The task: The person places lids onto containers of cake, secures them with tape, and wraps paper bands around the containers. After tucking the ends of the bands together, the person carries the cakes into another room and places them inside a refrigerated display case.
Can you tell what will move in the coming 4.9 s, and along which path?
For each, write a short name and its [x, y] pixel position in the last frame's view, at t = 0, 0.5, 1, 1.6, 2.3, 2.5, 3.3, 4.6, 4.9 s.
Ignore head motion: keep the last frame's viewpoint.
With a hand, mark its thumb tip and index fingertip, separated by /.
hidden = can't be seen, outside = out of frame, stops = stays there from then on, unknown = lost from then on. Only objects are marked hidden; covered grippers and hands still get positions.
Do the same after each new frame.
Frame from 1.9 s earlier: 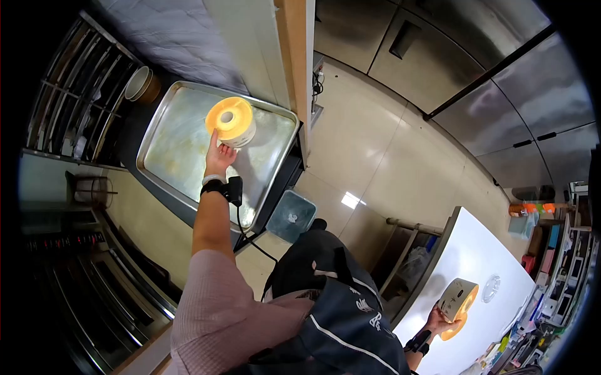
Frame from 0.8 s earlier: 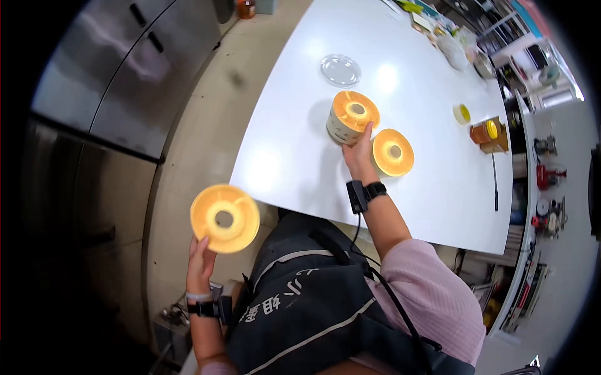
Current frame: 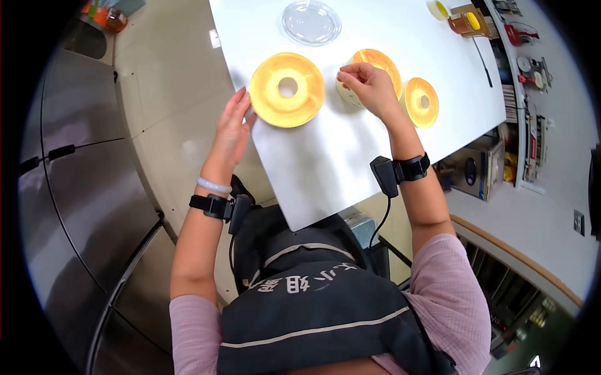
ring cake in paper cup: [286, 90] [297, 69] stops
stack of clear plastic lids: [311, 22] [311, 22] [314, 22] outside outside outside outside outside outside
clear plastic lid: hidden hidden hidden hidden hidden hidden hidden outside [301, 32]
left hand: [243, 94]/[246, 87] [250, 89]/[266, 97] [256, 43]/[265, 50] outside outside outside outside outside [294, 11]/[298, 11]
right hand: [341, 73]/[344, 71] [331, 53]/[331, 44] [332, 37]/[326, 34] outside outside outside outside [358, 9]/[343, 10] [333, 40]/[333, 47]

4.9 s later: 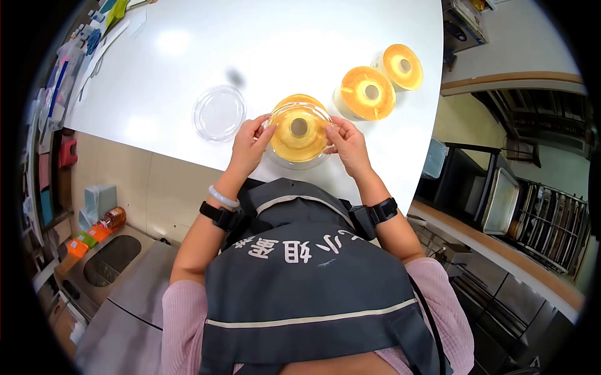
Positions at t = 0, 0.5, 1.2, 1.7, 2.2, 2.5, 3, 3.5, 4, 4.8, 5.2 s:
ring cake in paper cup: [299, 128] [300, 124] [295, 134] [294, 135] [294, 135] [294, 136] [294, 136] [275, 163] [207, 253] [204, 270] [193, 258]
clear plastic lid: [299, 135] [301, 123] [295, 133] [294, 134] [294, 134] [294, 135] [295, 135] [271, 164] [201, 256] [199, 269] [189, 257]
white tape dispenser: hidden hidden hidden hidden hidden hidden hidden hidden [181, 204] [254, 138] [258, 152]
left hand: [273, 126]/[270, 117] [279, 117]/[273, 105] [271, 127]/[266, 115] [275, 119]/[271, 107] [290, 105]/[291, 102] [296, 103]/[299, 104] [277, 122]/[271, 122] [243, 160]/[249, 151] [199, 270]/[199, 256] [194, 278]/[199, 270] [182, 268]/[187, 258]
right hand: [328, 124]/[326, 118] [327, 116]/[332, 107] [316, 115]/[320, 107] [317, 111]/[318, 107] [312, 109]/[311, 107] [313, 108]/[311, 107] [314, 106]/[308, 106] [288, 146]/[289, 130] [196, 244]/[196, 232] [251, 133]/[266, 127] [247, 151]/[254, 148]

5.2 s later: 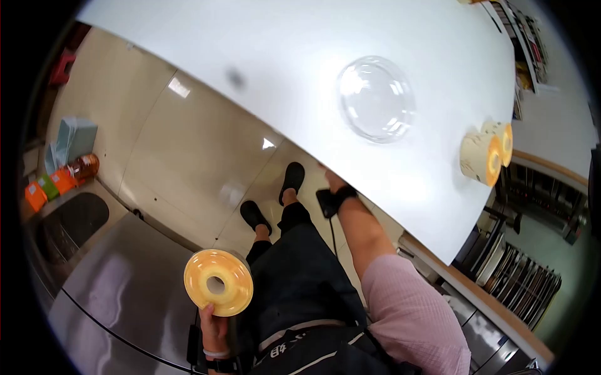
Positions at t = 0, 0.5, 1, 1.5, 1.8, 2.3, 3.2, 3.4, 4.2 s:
ring cake in paper cup: [218, 282] [239, 265] [355, 231] [463, 184] [472, 173] [490, 170] [514, 191] [517, 195] [493, 195]
clear plastic lid: [217, 283] [236, 265] [354, 230] [463, 184] [472, 172] [490, 168] [515, 189] [518, 193] [493, 191]
white tape dispenser: [362, 164] [447, 245] [486, 197] [487, 194] [490, 201] stops
left hand: [209, 302]/[209, 281] [219, 297]/[221, 258] unknown
right hand: [319, 148]/[321, 147] [423, 251]/[439, 224] [457, 201]/[466, 195] [455, 196]/[454, 193] [466, 194]/[459, 194] [456, 200]/[452, 194] [523, 241]/[525, 231] [504, 231]/[509, 229] [461, 190]/[457, 191]

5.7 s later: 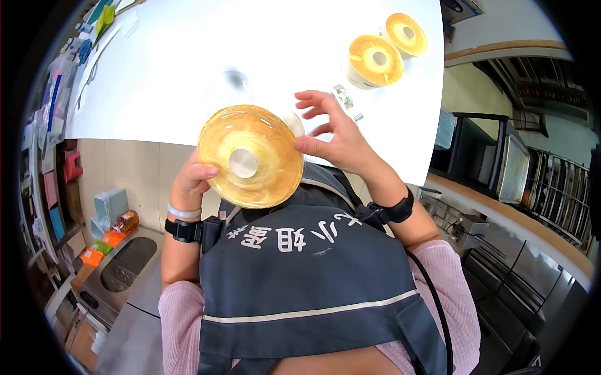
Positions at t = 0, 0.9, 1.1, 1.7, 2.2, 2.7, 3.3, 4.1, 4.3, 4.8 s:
ring cake in paper cup: [251, 156] [239, 188] [241, 190] [257, 196] [253, 193] [181, 121] [176, 85] stops
stack of clear plastic lids: [230, 88] [230, 88] [230, 88] [230, 88] [230, 88] [223, 103] [259, 58] [271, 65] [262, 68] [262, 67]
clear plastic lid: [249, 157] [230, 196] [233, 197] [254, 203] [250, 199] [178, 122] [170, 83] stops
clear plastic lid: hidden hidden hidden hidden hidden hidden hidden [280, 57] [323, 45] [379, 58]
left hand: [215, 166]/[232, 128] [204, 179]/[250, 129] [206, 184]/[257, 133] [241, 184]/[285, 144] [237, 180]/[276, 135] [160, 126]/[171, 115] [155, 94]/[137, 107] [286, 72]/[257, 47] [262, 58]/[236, 38] [357, 40]/[352, 35]
right hand: [293, 136]/[296, 104] [358, 113]/[358, 112] [360, 119]/[359, 121] [311, 123]/[286, 96] [272, 142]/[259, 115] [249, 113]/[239, 101] [254, 82]/[256, 80] [299, 65]/[295, 69] [358, 46]/[349, 48] [400, 65]/[406, 66]

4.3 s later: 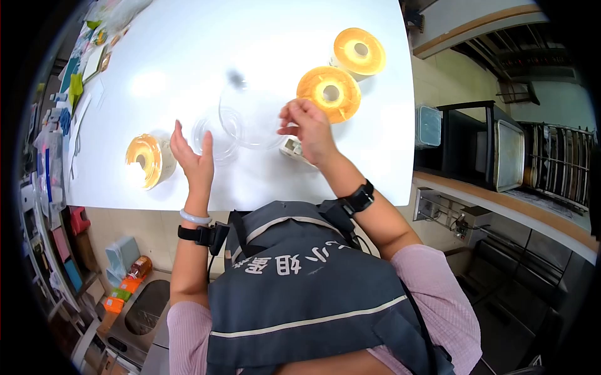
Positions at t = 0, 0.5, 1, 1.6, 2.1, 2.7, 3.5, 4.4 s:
ring cake in paper cup: [328, 95] [328, 95] [304, 106] [297, 107] stops
clear plastic lid: [256, 111] [330, 93] [307, 102] [298, 103] stops
left hand: [210, 131]/[181, 117] [302, 80]/[298, 74] [282, 94]/[282, 88] [301, 75]/[302, 74] [305, 75]/[305, 77] [281, 83]/[280, 79] [271, 89]/[271, 87] [288, 88]/[277, 81]
right hand: [292, 101]/[285, 105] [352, 96]/[362, 92] [334, 92]/[334, 85] [321, 82]/[319, 80] [320, 83]/[320, 81] [323, 85]/[321, 83] [321, 84]/[321, 83] [316, 94]/[330, 92]

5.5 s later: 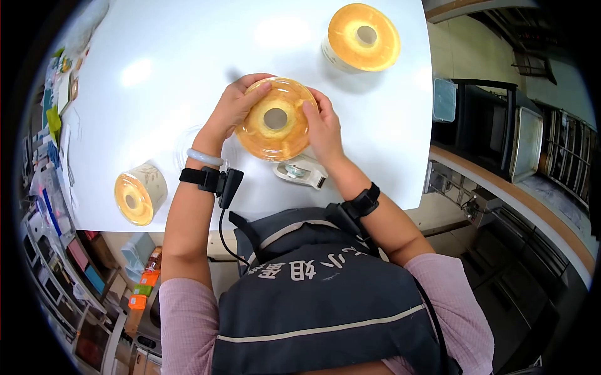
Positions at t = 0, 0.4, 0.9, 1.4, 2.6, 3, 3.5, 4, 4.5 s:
ring cake in paper cup: [275, 118] [276, 121] [264, 136] [258, 126] [258, 120] [257, 121] [247, 129] [186, 206] [167, 248]
clear plastic lid: [275, 118] [276, 121] [264, 136] [259, 128] [258, 120] [257, 121] [247, 129] [183, 207] [158, 250]
white tape dispenser: [300, 172] [300, 172] [300, 172] [300, 172] [300, 172] [300, 172] [300, 172] [299, 172] [285, 143]
left hand: [271, 79]/[275, 78] [256, 85]/[257, 82] [220, 122]/[235, 112] [219, 129]/[224, 109] [238, 89]/[249, 80] [234, 116]/[232, 95] [219, 143]/[218, 120] [161, 232]/[176, 195] [148, 276]/[160, 235]
right hand: [309, 97]/[310, 86] [298, 86]/[294, 82] [279, 102]/[286, 87] [278, 98]/[283, 81] [272, 86]/[274, 80] [274, 83]/[270, 80] [266, 100]/[271, 85] [311, 194]/[312, 166] [292, 163]/[301, 156]

